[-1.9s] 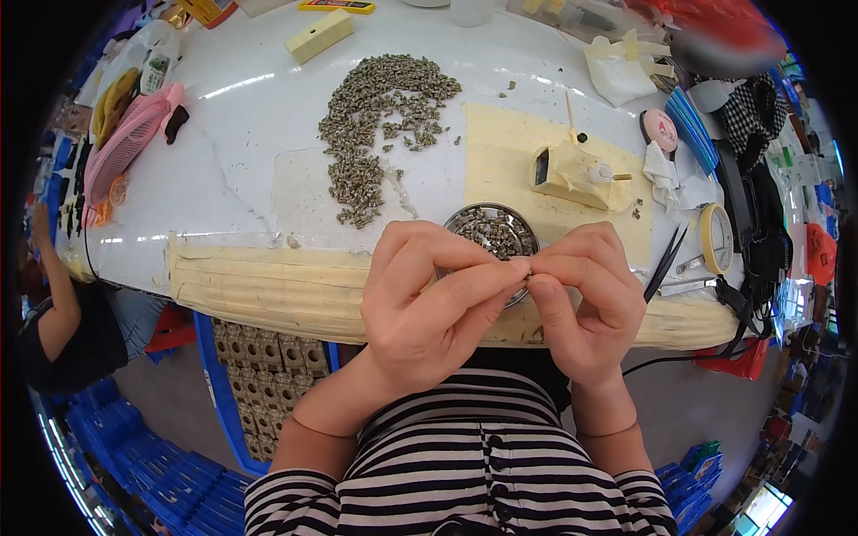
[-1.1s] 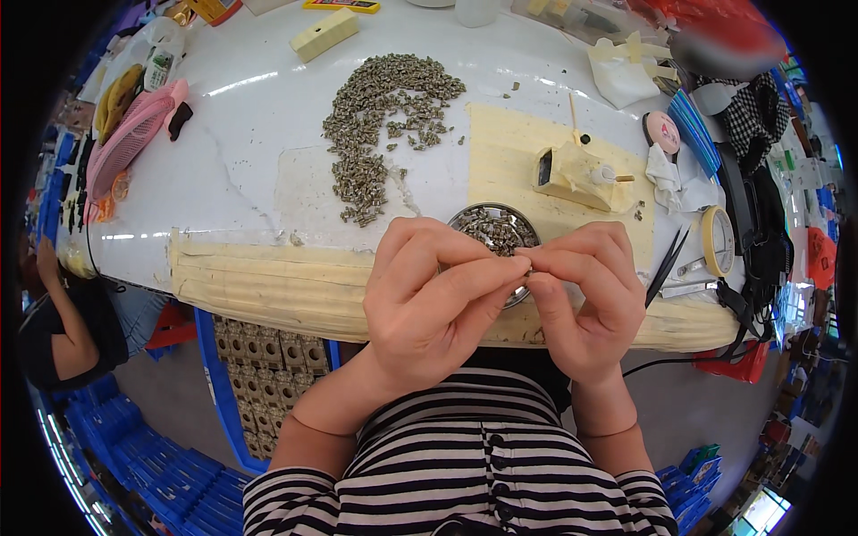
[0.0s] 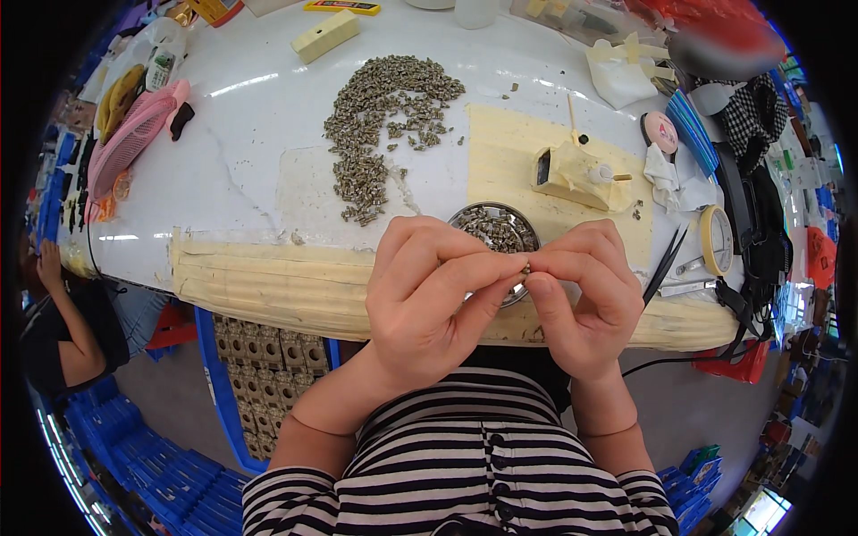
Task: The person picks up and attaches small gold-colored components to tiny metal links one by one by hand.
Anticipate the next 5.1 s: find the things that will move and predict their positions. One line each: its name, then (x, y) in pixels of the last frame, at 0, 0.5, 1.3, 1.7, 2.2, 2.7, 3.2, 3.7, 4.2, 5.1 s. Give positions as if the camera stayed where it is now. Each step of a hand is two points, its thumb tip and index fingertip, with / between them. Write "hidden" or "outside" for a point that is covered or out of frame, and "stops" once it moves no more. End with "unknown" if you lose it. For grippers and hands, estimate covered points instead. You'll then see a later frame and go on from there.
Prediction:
tiny metal link: (527, 268) (522, 262) (520, 260) (519, 264) (521, 259) (514, 252) (522, 262) (511, 262) stops
left hand: (504, 273)/(516, 259) (500, 266)/(506, 254) (499, 264)/(505, 252) (500, 268)/(507, 256) (495, 262)/(506, 251) (495, 260)/(500, 251) (499, 267)/(505, 255) (495, 266)/(503, 252) stops

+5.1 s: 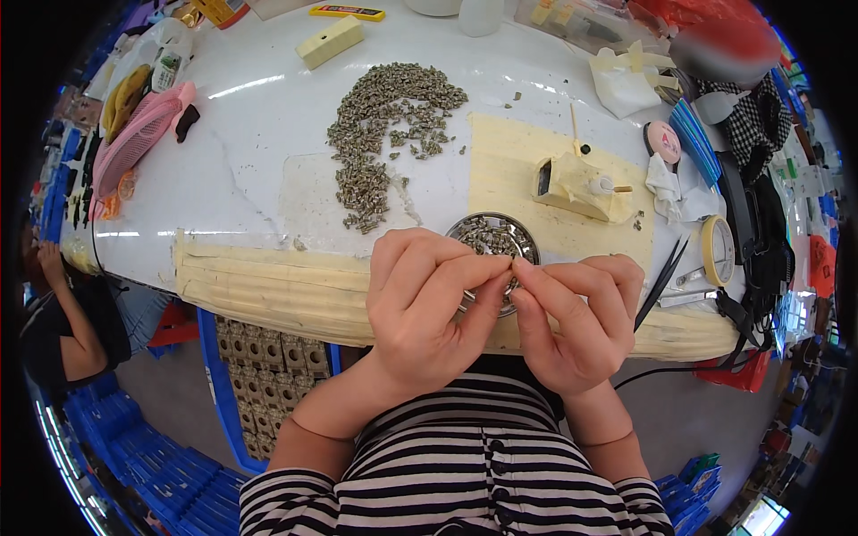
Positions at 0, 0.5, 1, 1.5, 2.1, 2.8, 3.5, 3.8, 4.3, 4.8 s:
tiny metal link: (512, 267) (517, 278) (522, 281) (514, 271) (515, 271) (527, 289) (512, 285) (514, 280) (519, 277) (527, 283)
left hand: (491, 275)/(499, 261) (497, 283)/(504, 269) (497, 286)/(507, 271) (492, 275)/(501, 265) (492, 277)/(497, 266) (503, 288)/(513, 280) (494, 278)/(506, 267) (496, 280)/(505, 269) (496, 283)/(508, 268) (505, 287)/(515, 277)
right hand: (510, 292)/(520, 263) (514, 299)/(522, 266) (515, 295)/(528, 273) (510, 294)/(520, 265) (515, 290)/(523, 259) (511, 299)/(524, 282) (506, 303)/(518, 280) (511, 293)/(521, 273) (514, 289)/(527, 269) (517, 289)/(531, 280)

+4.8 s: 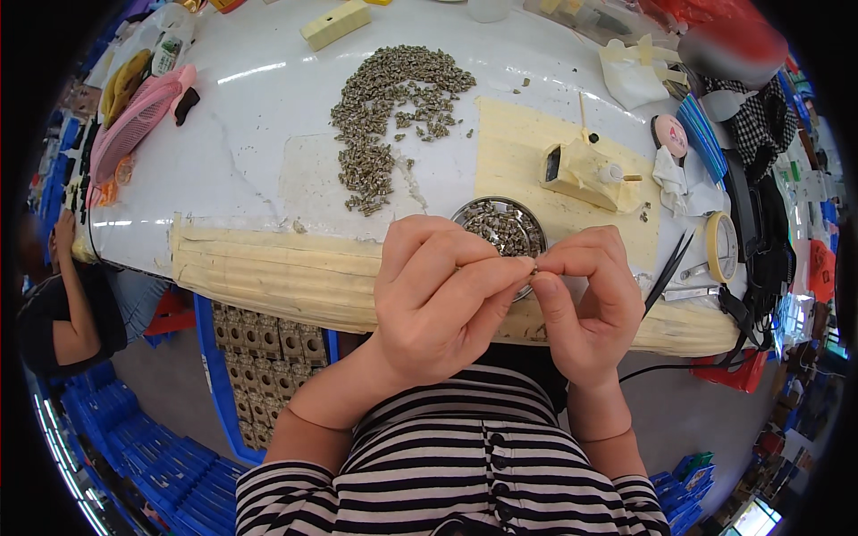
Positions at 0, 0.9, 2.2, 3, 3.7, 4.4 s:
tiny metal link: (534, 271) (534, 265) (523, 255) (529, 262) stops
left hand: (511, 274)/(523, 263) (507, 268)/(523, 255) (503, 260)/(509, 248) (508, 268)/(519, 255) (505, 272)/(513, 255) (502, 268)/(512, 257)
right hand: (523, 276)/(538, 268) (521, 279)/(542, 264) (527, 274)/(535, 247) (523, 274)/(532, 260) (523, 277)/(537, 255) (519, 279)/(528, 247)

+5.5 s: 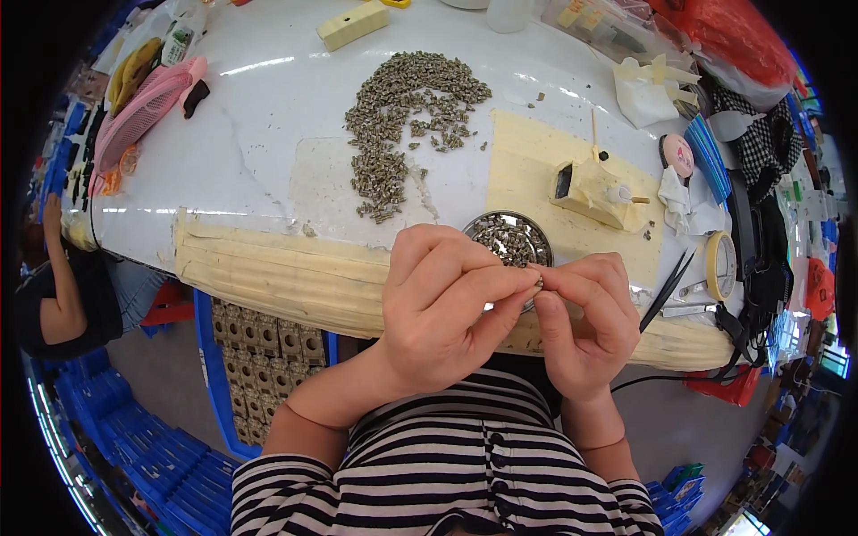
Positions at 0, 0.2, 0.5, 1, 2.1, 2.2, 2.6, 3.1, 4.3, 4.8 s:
tiny metal link: (539, 283) (539, 279) (533, 274) (536, 273) (534, 273) (534, 273) (498, 267) (467, 249) hidden hidden
left hand: (510, 285)/(525, 274) (510, 282)/(524, 270) (509, 279)/(521, 266) (513, 282)/(520, 269) (510, 277)/(518, 264) (510, 277)/(518, 265) (479, 274)/(486, 261) (444, 258)/(457, 241) (483, 251)/(478, 240) (500, 273)/(493, 253)
right hand: (526, 294)/(537, 264) (530, 296)/(543, 269) (527, 297)/(539, 268) (528, 294)/(542, 264) (528, 293)/(541, 259) (527, 293)/(540, 260) (537, 287)/(548, 259) (540, 287)/(547, 262) (525, 285)/(535, 263) (522, 264)/(531, 255)

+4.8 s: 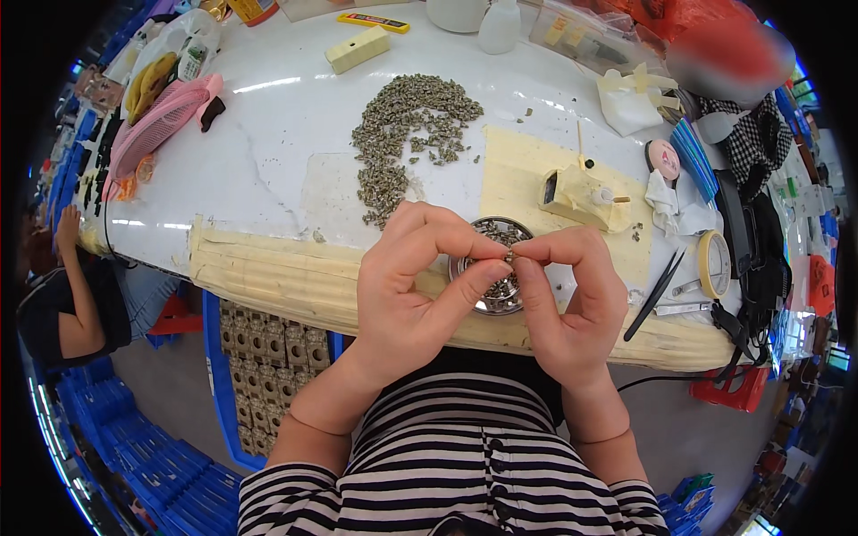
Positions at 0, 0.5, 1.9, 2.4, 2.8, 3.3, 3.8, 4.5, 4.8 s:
tiny metal link: (509, 257) (508, 251) (516, 270) (513, 269) (515, 271) (512, 269) (509, 270) (516, 276) (512, 263)
left hand: (493, 272)/(486, 254) (485, 259)/(495, 243) (493, 278)/(499, 262) (494, 276)/(492, 260) (497, 279)/(496, 264) (500, 280)/(492, 260) (498, 278)/(495, 260) (498, 281)/(507, 273) (496, 274)/(499, 254)
right hand: (514, 264)/(521, 254) (525, 265)/(521, 248) (521, 266)/(529, 270) (517, 266)/(522, 267) (516, 269)/(521, 269) (518, 274)/(526, 267) (511, 273)/(519, 262) stops

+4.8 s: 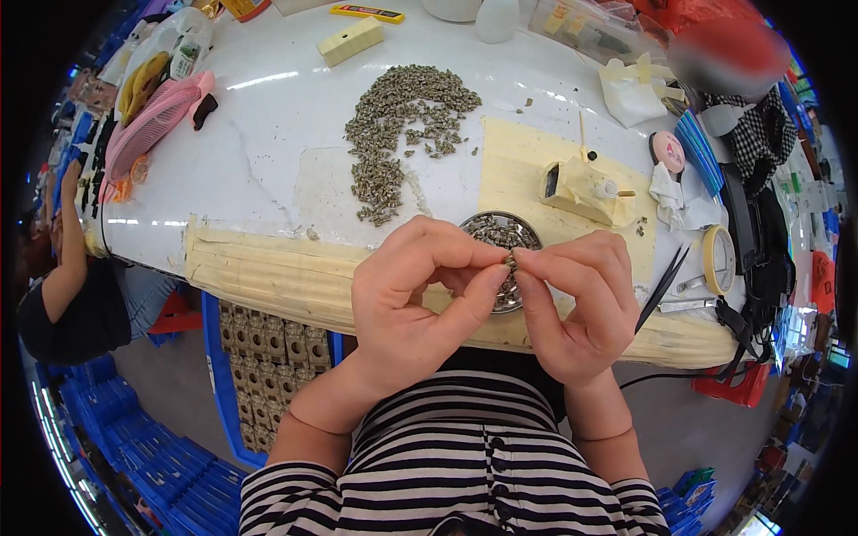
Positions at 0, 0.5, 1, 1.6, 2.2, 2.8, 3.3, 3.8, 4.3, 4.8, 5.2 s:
tiny metal link: (511, 260) (509, 261) (510, 266) (505, 258) (517, 269) (523, 266) (518, 265) (512, 259) (520, 248) (529, 253) (532, 256)
needle applicator with tan handle: (625, 193) (625, 193) (625, 193) (625, 193) (625, 193) (625, 193) (625, 193) (625, 193) (622, 191) (616, 241) (594, 244)
left hand: (494, 271)/(497, 251) (491, 272)/(494, 251) (495, 282)/(495, 270) (488, 265)/(489, 256) (500, 277)/(503, 267) (494, 275)/(514, 261) (498, 268)/(505, 254) (495, 265)/(501, 250) (503, 251)/(508, 237) (512, 256)/(516, 242) (514, 258)/(519, 244)
right hand: (515, 272)/(522, 255) (511, 273)/(519, 250) (511, 271)/(515, 251) (510, 274)/(517, 254) (515, 274)/(530, 265) (525, 271)/(535, 269) (521, 276)/(526, 260) (602, 243)/(614, 229) (627, 198)/(638, 194) (616, 244)/(610, 224) (602, 249)/(592, 230)

